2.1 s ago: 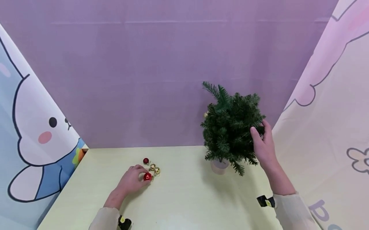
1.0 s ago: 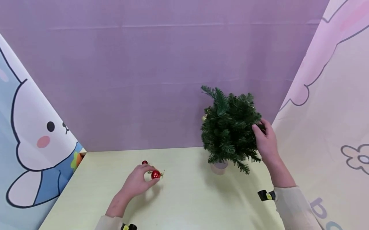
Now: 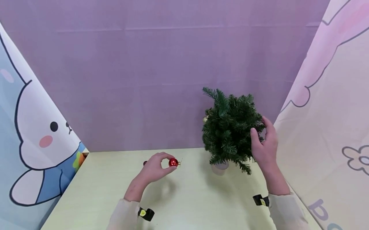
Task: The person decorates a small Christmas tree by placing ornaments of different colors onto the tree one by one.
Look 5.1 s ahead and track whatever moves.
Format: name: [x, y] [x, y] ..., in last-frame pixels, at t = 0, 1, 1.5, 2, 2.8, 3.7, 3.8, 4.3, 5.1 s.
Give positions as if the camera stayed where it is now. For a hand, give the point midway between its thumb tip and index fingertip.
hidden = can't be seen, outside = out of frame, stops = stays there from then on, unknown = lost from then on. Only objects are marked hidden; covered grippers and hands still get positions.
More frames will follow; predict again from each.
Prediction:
shiny bright red ball ornament: [174, 163] [184, 156] [191, 154] [197, 157] [200, 160] [208, 165] [205, 166] [201, 160] [201, 159]
left hand: [174, 164] [186, 157] [193, 157] [198, 158] [201, 161] [206, 159] [208, 159] [208, 155] [208, 154]
right hand: [257, 122] [253, 124] [254, 128] [219, 154] [208, 162] [206, 158] [206, 157] [209, 155] [211, 155]

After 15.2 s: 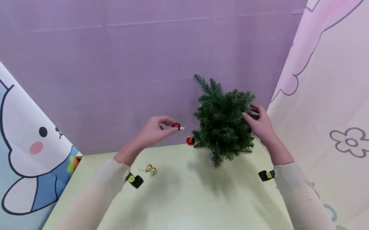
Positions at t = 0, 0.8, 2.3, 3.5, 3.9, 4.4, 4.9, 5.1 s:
small dark red ball ornament: [176, 127] [196, 119] [205, 118] [210, 132] [209, 131] [213, 126] stops
left hand: [177, 128] [196, 120] [204, 118] [213, 121] [212, 118] [212, 117] [211, 119] [211, 120]
right hand: [247, 107] [248, 104] [214, 118] [214, 118] [216, 116] [219, 114] [218, 112] [221, 111]

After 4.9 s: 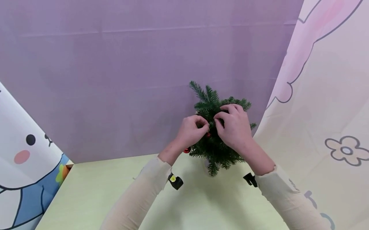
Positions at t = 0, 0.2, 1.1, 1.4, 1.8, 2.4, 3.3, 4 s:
left hand: [208, 125] [207, 127] [176, 140] [160, 151] [144, 164] [137, 173] [147, 176] [146, 181]
right hand: [215, 119] [218, 118] [239, 110] [242, 105] [243, 105] [242, 106] [242, 108] [242, 110]

